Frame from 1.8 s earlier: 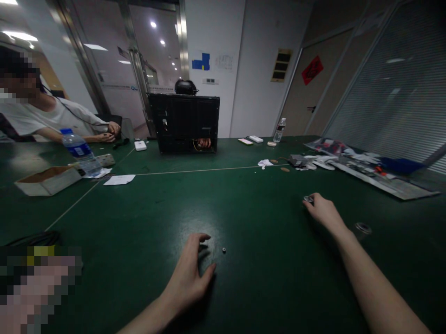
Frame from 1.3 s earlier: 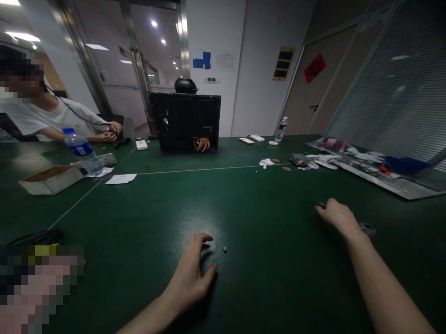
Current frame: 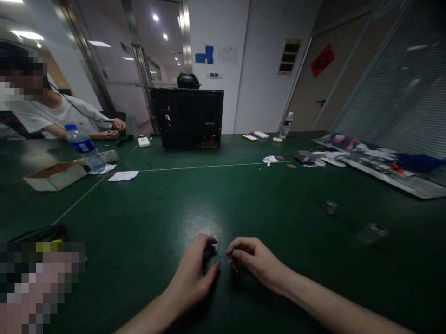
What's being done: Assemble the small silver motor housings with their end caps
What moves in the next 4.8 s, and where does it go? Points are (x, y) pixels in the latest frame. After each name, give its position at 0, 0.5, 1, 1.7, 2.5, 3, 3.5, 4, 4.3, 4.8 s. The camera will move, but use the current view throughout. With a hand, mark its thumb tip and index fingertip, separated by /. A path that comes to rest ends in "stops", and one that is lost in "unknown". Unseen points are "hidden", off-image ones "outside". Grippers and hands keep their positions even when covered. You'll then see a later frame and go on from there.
tiny metal gear: (229, 257) (234, 241) hidden hidden hidden hidden hidden hidden hidden hidden
long silver cylindrical motor: (372, 234) (372, 234) hidden hidden (367, 234) (338, 200) (230, 260) (226, 257) (223, 256) (220, 255)
right hand: (231, 254)/(227, 254) (236, 237)/(237, 238) (339, 197)/(336, 197) (334, 200)/(331, 200) (356, 221)/(361, 221) (331, 198)/(335, 185) (239, 268)/(216, 245) (232, 276)/(219, 241) (233, 270)/(218, 244) (223, 282)/(215, 247)

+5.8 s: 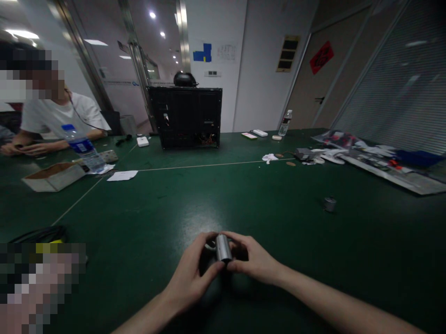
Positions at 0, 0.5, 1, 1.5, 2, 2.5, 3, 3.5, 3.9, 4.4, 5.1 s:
left hand: (221, 262)/(221, 238) (220, 270)/(220, 236) (219, 268)/(220, 235) (217, 268)/(221, 237) (217, 269)/(222, 238) (213, 270)/(221, 238) stops

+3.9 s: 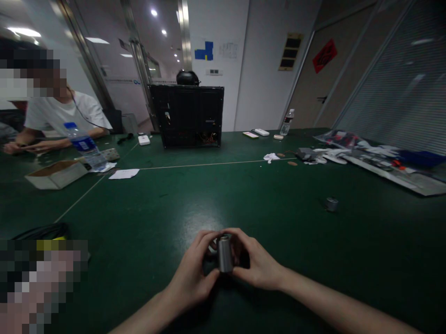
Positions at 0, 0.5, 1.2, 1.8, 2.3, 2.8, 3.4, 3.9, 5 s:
left hand: (215, 268)/(226, 237) (216, 268)/(223, 238) (214, 269)/(222, 237) (215, 268)/(225, 237) (213, 270)/(225, 238) (223, 269)/(225, 238) (227, 273)/(225, 249) (229, 277)/(224, 244) (226, 274)/(224, 239)
right hand: (229, 273)/(221, 236) (227, 273)/(222, 236) (228, 274)/(222, 235) (228, 274)/(220, 238) (227, 275)/(219, 239) (226, 276)/(219, 241) (233, 270)/(224, 258) (232, 275)/(222, 250) (227, 283)/(221, 241)

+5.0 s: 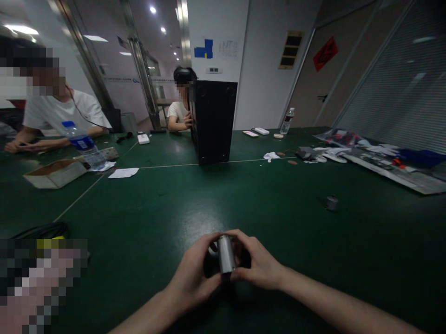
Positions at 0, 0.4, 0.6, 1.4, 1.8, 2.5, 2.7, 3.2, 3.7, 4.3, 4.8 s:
long silver cylindrical motor: (226, 255) (228, 255) (226, 254) (223, 253) (221, 253) (219, 247) (220, 247) (221, 252) stops
left hand: (227, 273)/(225, 238) (231, 279)/(224, 241) (228, 274)/(223, 243) (227, 270)/(224, 242) (223, 266)/(222, 238) (220, 256)/(221, 241) (219, 257)/(220, 242) (217, 260)/(225, 243) (216, 260)/(224, 242) (216, 260)/(225, 242) (219, 259)/(225, 240)
right hand: (228, 282)/(222, 240) (235, 277)/(221, 245) (236, 274)/(221, 247) (228, 275)/(223, 240) (225, 277)/(221, 236) (231, 263)/(219, 240) (234, 263)/(220, 243) (234, 252)/(227, 248) (233, 252)/(230, 251) (232, 251)/(232, 253) (233, 249)/(228, 251)

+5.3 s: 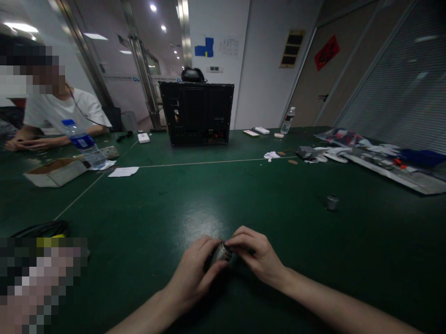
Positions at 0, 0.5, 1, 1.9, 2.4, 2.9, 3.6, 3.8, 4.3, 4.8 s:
left hand: (223, 261)/(227, 250) (223, 263)/(226, 247) (222, 263)/(226, 245) (221, 251)/(226, 245) (230, 273)/(231, 245) (231, 275)/(228, 254) (226, 254)/(226, 253) (227, 256)/(225, 256) (230, 260)/(227, 256) (230, 260)/(227, 256)
right hand: (234, 247)/(226, 248) (232, 249)/(228, 250) (231, 251)/(231, 251) (227, 286)/(219, 240) (226, 286)/(220, 238) (236, 273)/(222, 243) (227, 268)/(220, 246) (226, 264)/(221, 248) (231, 264)/(220, 244) (232, 264)/(220, 244)

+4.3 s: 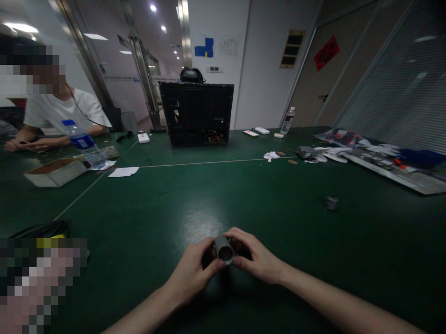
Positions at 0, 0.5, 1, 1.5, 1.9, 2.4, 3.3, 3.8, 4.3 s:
left hand: (230, 260)/(227, 256) (230, 260)/(227, 256) (229, 264)/(228, 252) (223, 262)/(228, 238) (228, 268)/(224, 241) (227, 260)/(234, 256) (224, 255)/(232, 264) (222, 250)/(236, 267) (223, 251)/(226, 270)
right hand: (230, 264)/(220, 244) (231, 263)/(220, 244) (230, 270)/(221, 242) (231, 275)/(222, 239) (231, 274)/(222, 239) (229, 276)/(222, 237) (228, 277)/(221, 235) stops

